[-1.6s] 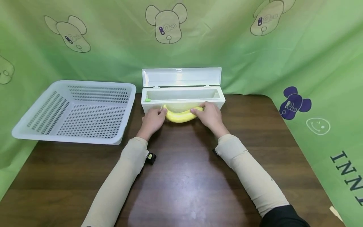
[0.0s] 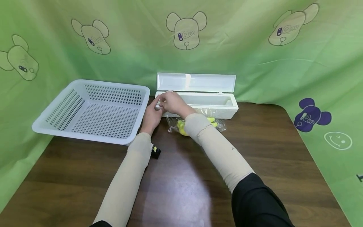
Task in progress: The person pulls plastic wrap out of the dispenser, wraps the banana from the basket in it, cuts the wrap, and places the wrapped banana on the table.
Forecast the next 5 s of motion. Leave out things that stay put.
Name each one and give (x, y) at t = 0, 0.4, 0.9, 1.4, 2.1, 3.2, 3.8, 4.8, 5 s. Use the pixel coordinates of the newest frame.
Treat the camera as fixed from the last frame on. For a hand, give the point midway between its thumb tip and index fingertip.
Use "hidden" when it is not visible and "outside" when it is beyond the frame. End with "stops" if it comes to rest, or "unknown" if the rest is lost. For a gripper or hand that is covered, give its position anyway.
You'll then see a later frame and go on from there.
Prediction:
small green slide cutter: hidden (163, 103) (163, 102) (164, 103) (167, 104) (171, 105) (172, 105) (185, 106) (187, 106)
right hand: (170, 104) (173, 105) (173, 105) (175, 105) (176, 105) (180, 106) (182, 106) (194, 106) (196, 106)

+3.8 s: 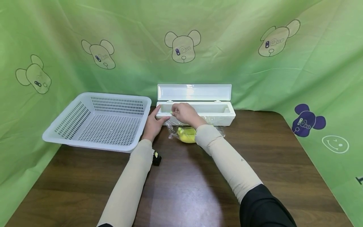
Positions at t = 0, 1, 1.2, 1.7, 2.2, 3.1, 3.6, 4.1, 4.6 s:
small green slide cutter: (172, 113) (184, 113) (185, 113) (189, 113) (194, 113) (204, 113) (209, 113) (215, 113) (219, 113)
right hand: (181, 113) (193, 113) (194, 114) (198, 114) (203, 114) (214, 114) (220, 114) (224, 113) (229, 113)

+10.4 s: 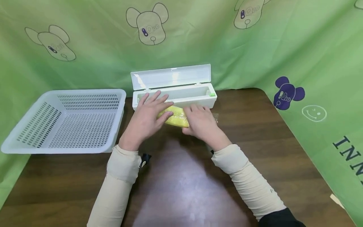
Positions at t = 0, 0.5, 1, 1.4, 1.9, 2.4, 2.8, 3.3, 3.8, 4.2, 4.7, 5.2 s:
yellow banana bunch: (178, 117) (173, 115) (171, 114) (166, 115) (171, 109) (173, 112) (173, 110) (175, 110) (189, 115) (201, 118) (203, 120) (216, 111)
clear plastic wrap sheet: (179, 117) (174, 115) (171, 113) (166, 114) (171, 108) (174, 111) (173, 109) (175, 109) (189, 115) (200, 117) (203, 119) (216, 108)
left hand: (182, 110) (175, 103) (173, 100) (158, 98) (144, 82) (170, 90) (165, 89) (163, 88) (181, 95) (195, 103) (198, 103) (197, 99)
right hand: (194, 122) (190, 117) (189, 115) (184, 119) (188, 115) (194, 114) (190, 114) (189, 110) (206, 110) (224, 113) (231, 108) (251, 96)

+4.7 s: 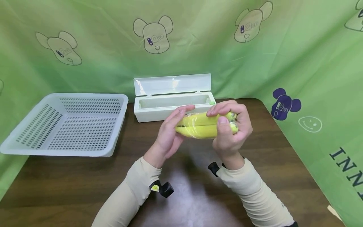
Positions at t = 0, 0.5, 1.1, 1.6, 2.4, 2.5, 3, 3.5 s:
yellow banana bunch: (205, 125) (217, 117) (206, 114) (180, 107) (171, 105) (173, 105) (188, 109) hidden
clear plastic wrap sheet: (204, 124) (217, 115) (206, 111) (180, 104) (171, 103) (173, 103) (188, 107) hidden
left hand: (200, 109) (199, 105) (191, 107) (166, 99) (159, 97) (163, 97) (181, 104) unknown
right hand: (233, 114) (251, 104) (242, 100) (222, 95) (203, 100) (204, 100) (217, 106) unknown

